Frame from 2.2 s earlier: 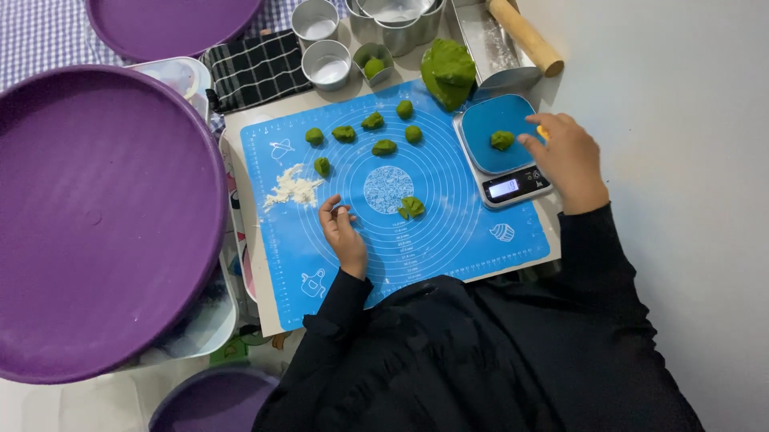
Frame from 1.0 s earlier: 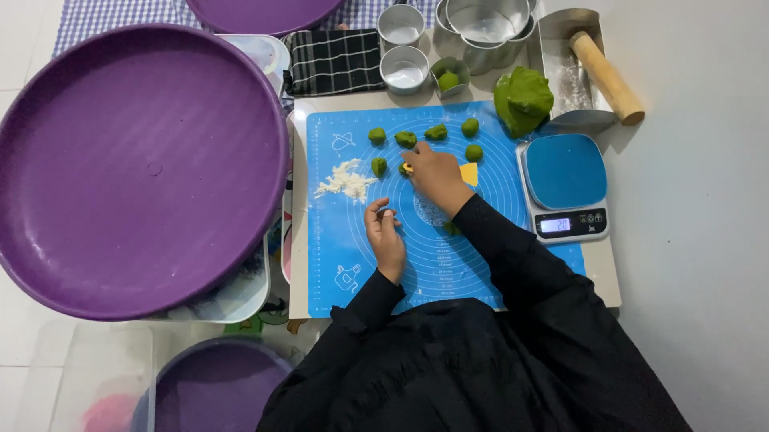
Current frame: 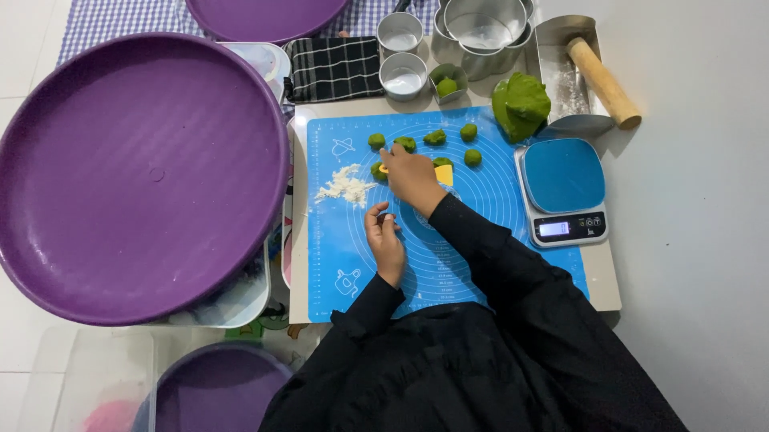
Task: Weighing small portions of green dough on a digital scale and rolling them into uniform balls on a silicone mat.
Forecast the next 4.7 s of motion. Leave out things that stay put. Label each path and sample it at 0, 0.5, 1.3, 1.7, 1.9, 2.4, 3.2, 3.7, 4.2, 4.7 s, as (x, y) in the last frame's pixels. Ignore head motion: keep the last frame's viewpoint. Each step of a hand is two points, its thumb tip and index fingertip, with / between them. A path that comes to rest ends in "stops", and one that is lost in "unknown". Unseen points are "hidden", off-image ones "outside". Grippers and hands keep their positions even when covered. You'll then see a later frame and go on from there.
yellow plastic dough scraper: (441, 174) (526, 255) (527, 247) (527, 261) (535, 263) (566, 278) (491, 268) (486, 273) (498, 267) (491, 275)
green dough portion: (452, 227) (452, 226) (463, 225) (457, 232) (459, 235) (463, 239) hidden hidden (461, 239) (456, 240)
left hand: (387, 216)/(387, 205) (389, 216)/(389, 205) (448, 240)/(448, 216) (450, 235)/(451, 233) (452, 243)/(453, 227) (457, 246)/(459, 234) (463, 245)/(459, 245) (463, 246)/(456, 243) (461, 245)/(463, 230) (462, 244)/(457, 236)
right hand: (389, 167)/(383, 156) (450, 236)/(455, 220) (467, 231)/(468, 215) (459, 240)/(459, 224) (462, 241)/(459, 227) (499, 248)/(489, 242) (498, 218)/(485, 238) (497, 210)/(481, 232) (530, 202)/(508, 221) (508, 214)/(488, 232)

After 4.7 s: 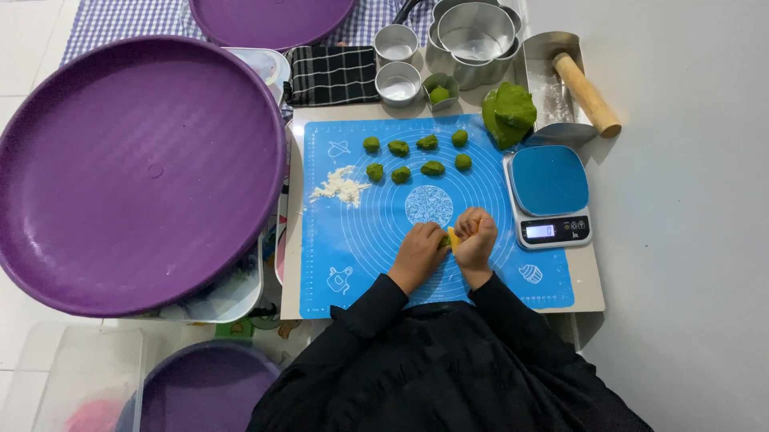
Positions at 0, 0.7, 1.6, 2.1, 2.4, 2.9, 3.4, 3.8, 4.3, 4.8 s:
yellow plastic dough scraper: (455, 238) (465, 241) (487, 253) (482, 259) (482, 259) (482, 259) (482, 259) (482, 259) (482, 259) (502, 242)
green dough portion: (445, 242) (429, 236) (408, 221) (433, 235) (434, 238) (556, 199) (553, 174) (544, 177) stops
left hand: (450, 246)/(445, 237) (440, 237)/(438, 229) (410, 219)/(416, 212) (427, 239)/(434, 207) (433, 244)/(423, 203) (426, 233)/(421, 201) (423, 229)/(420, 201) (424, 229)/(421, 202) (421, 227)/(420, 204) (431, 234)/(436, 218)
right hand: (492, 213)/(473, 232) (511, 212)/(488, 229) (426, 264)/(431, 253) (427, 246)/(432, 225) (436, 241)/(438, 232) (537, 193)/(547, 193) (547, 177)/(549, 164) (543, 180)/(546, 165) (441, 262)/(441, 245) (460, 258)/(459, 254)

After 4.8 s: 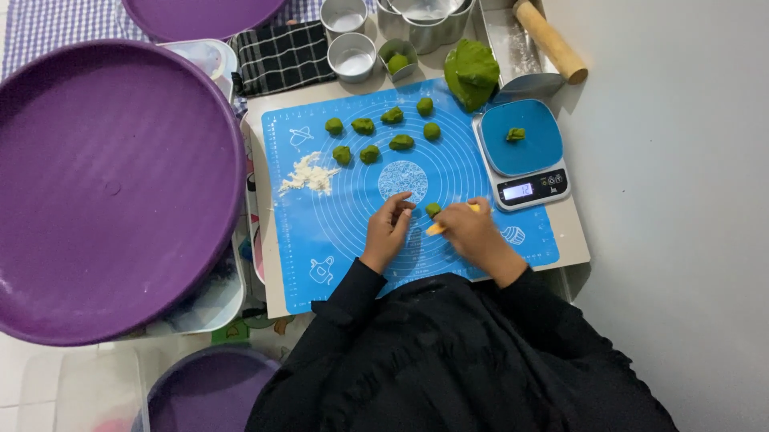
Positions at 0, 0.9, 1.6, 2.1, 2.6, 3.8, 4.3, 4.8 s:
yellow plastic dough scraper: (452, 220) (400, 214) (400, 211) (423, 221) (398, 230) (572, 150) (580, 134) (484, 164)
left hand: (408, 211)/(411, 194) (429, 220)/(425, 210) (427, 220)/(421, 216) (426, 219)/(423, 217) (407, 208)/(398, 194) (415, 210)/(414, 187) (414, 209)/(414, 188) (423, 217)/(432, 194)
right hand: (441, 230)/(439, 226) (478, 200)/(452, 206) (443, 199)/(433, 210) (484, 179)/(461, 193) (415, 215)/(404, 199) (543, 132)/(544, 134) (563, 128)/(564, 127) (467, 173)/(468, 175)

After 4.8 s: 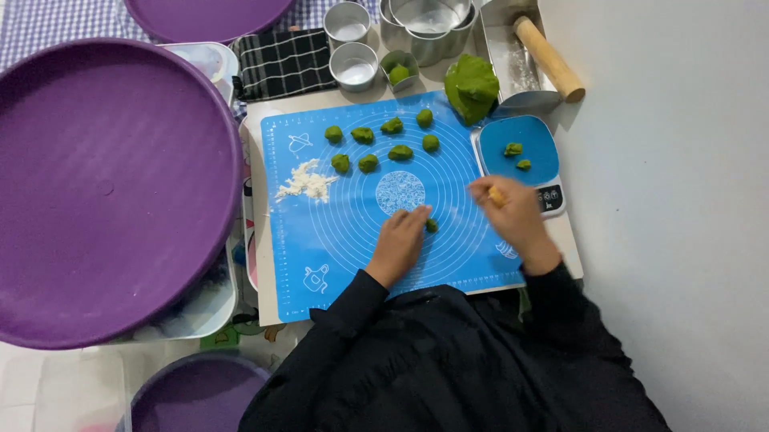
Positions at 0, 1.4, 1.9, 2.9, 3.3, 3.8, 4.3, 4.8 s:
yellow plastic dough scraper: (499, 198) (434, 223) (442, 221) (510, 185) (565, 175) (570, 172) (499, 227) (472, 245)
left hand: (421, 229)/(431, 207) (427, 233)/(422, 232) (412, 224)/(409, 218) (404, 225)/(409, 200) stops
right hand: (467, 188)/(468, 190) (454, 205)/(436, 221) (439, 197)/(437, 224) (488, 183)/(495, 179) (525, 159)/(536, 154) (536, 152)/(541, 154) (459, 226)/(462, 212) (434, 246)/(440, 236)

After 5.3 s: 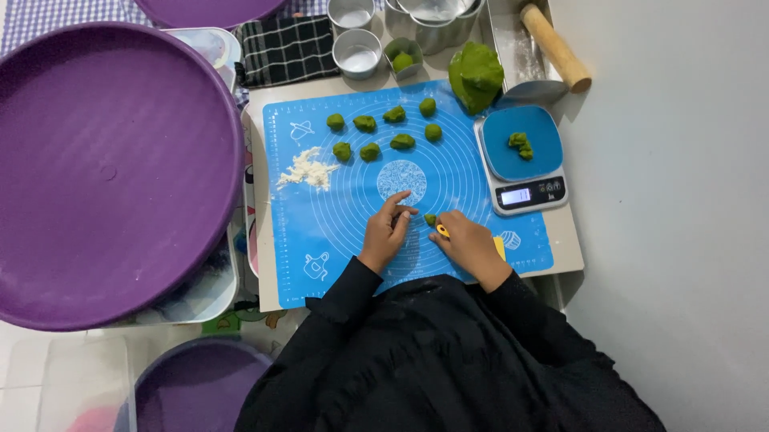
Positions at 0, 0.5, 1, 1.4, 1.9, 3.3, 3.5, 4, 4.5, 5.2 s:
yellow plastic dough scraper: (471, 240) (484, 249) (457, 229) (439, 219) (437, 220) (479, 231) (469, 231) stops
left hand: (404, 213)/(410, 191) (404, 212)/(410, 191) (427, 225)/(435, 219) (432, 230)/(428, 224) (427, 226)/(423, 224) (406, 212)/(411, 200) (408, 215)/(412, 200) (404, 217)/(408, 191) stops
right hand: (433, 237)/(440, 230) (438, 253)/(438, 231) (428, 222)/(433, 228) (481, 218)/(446, 221) (471, 207)/(444, 221) (420, 241)/(431, 231) (417, 223)/(419, 204) (500, 166)/(503, 164) (538, 140)/(539, 142) (525, 149)/(529, 123)

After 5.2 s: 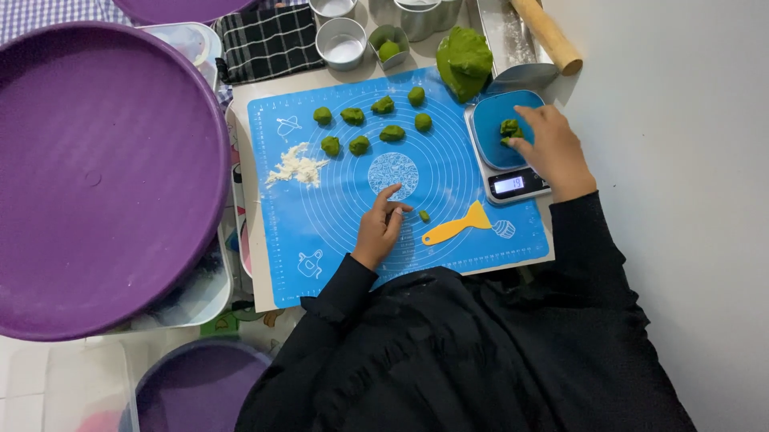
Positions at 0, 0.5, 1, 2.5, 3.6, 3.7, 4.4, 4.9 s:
green dough portion: (509, 130) (508, 130) (403, 205) (393, 204) (404, 210) (402, 208) (398, 209) (390, 209)
left hand: (396, 209)/(399, 184) (395, 210)/(401, 188) (411, 218)/(398, 183) (390, 204)/(394, 189) (407, 217)/(401, 191) (406, 216)/(400, 190) (391, 208)/(402, 195) (389, 206)/(399, 197)
right hand: (514, 138)/(518, 111) (512, 134)/(509, 123) (407, 201)/(399, 190) (405, 211)/(393, 191) (413, 201)/(404, 197) (414, 202)/(402, 197) (403, 211)/(405, 194) (398, 213)/(394, 197)

